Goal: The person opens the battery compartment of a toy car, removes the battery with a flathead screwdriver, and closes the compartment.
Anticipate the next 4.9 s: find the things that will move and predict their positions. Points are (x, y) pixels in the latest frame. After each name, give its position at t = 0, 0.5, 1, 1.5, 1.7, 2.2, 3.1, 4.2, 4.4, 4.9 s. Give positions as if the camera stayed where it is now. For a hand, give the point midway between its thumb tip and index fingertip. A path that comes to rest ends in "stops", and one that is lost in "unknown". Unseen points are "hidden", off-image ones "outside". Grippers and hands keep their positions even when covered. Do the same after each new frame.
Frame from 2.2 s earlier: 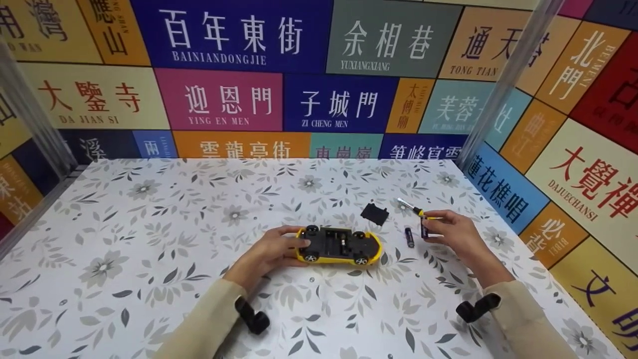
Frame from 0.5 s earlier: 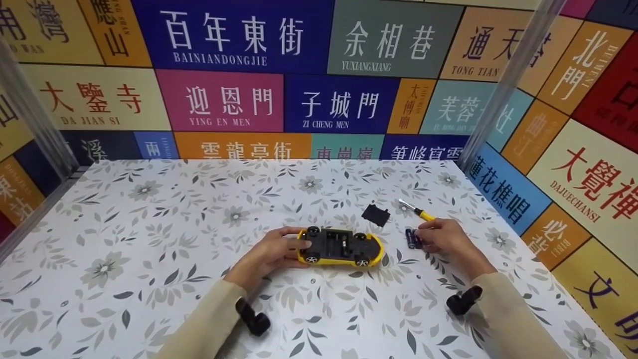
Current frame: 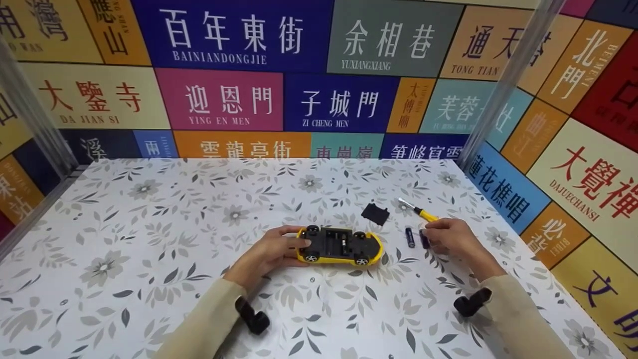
right hand: (428, 225) (431, 223) (412, 221) (385, 224) (377, 227) (362, 230) (349, 239) (352, 232) (352, 231) (358, 237)

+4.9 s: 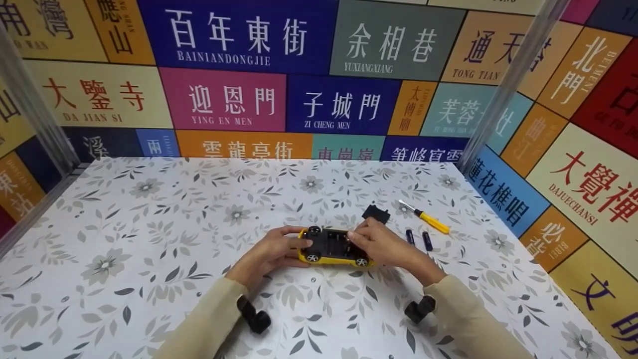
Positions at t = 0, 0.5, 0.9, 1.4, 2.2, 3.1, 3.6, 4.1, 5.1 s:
dark AA battery: (348, 242) (348, 242) (349, 242) (354, 237) (377, 219) (412, 224) (420, 225) (426, 232) (430, 239)
right hand: (359, 237) (356, 235) (353, 238) (354, 236) (386, 215) (419, 207) (425, 209) (430, 221) (433, 229)

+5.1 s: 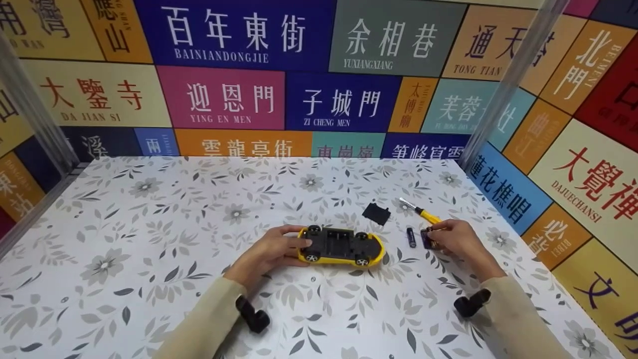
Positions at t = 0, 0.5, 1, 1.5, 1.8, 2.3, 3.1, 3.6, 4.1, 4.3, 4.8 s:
yellow toy car: (341, 246) (341, 247) (341, 247) (341, 246) (341, 246) (341, 246) (334, 233) (335, 217) (322, 197) (329, 200) (334, 207)
left hand: (316, 230) (316, 230) (316, 231) (316, 230) (316, 230) (316, 230) (310, 220) (308, 208) (300, 200) (306, 204) (317, 212)
right hand: (434, 227) (430, 226) (431, 227) (432, 226) (433, 225) (431, 218) (381, 221) (377, 210) (367, 206) (358, 208) (361, 206)

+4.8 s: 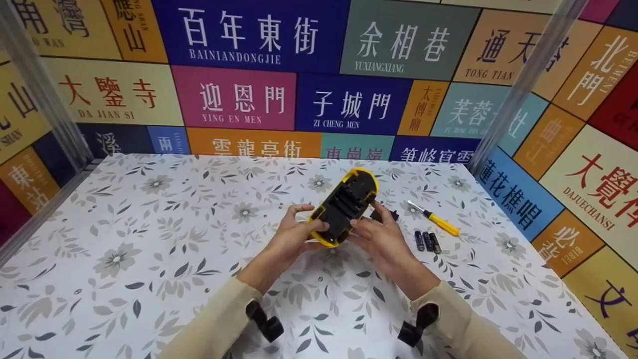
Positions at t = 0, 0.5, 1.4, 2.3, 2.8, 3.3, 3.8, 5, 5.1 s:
yellow toy car: (343, 207) (343, 216) (339, 226) (336, 228) (334, 232) (331, 239) (331, 242) stops
right hand: (370, 207) (372, 211) (364, 220) (370, 210) (387, 197) (391, 200) (397, 209) (395, 205) (394, 204)

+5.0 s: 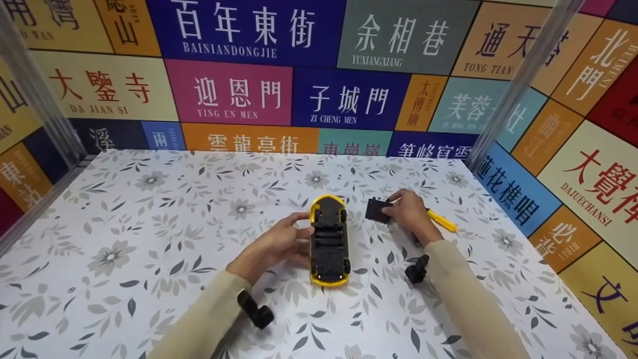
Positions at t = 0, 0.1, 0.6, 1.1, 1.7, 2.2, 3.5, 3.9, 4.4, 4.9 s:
black battery cover: (378, 210) (377, 210) (374, 207) (359, 216) (335, 226) (328, 237) stops
right hand: (393, 201) (391, 200) (392, 196) (377, 203) (353, 212) (347, 221) (347, 221) (344, 223) (344, 223) (346, 218)

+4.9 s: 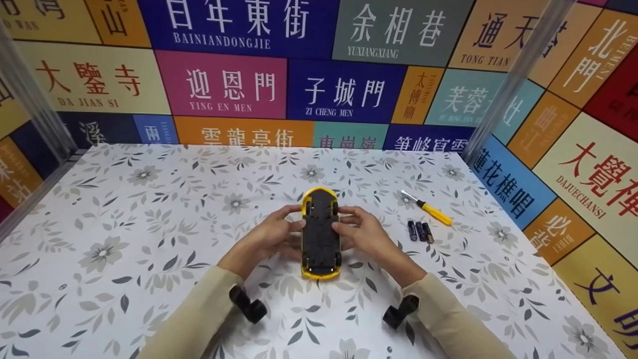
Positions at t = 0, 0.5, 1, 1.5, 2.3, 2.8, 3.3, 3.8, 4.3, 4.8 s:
black battery cover: (320, 232) (320, 234) (320, 234) (322, 231) (321, 223) (329, 223) (334, 224) hidden hidden hidden
left hand: (312, 211) (312, 211) (313, 211) (316, 213) (312, 205) (320, 201) stops

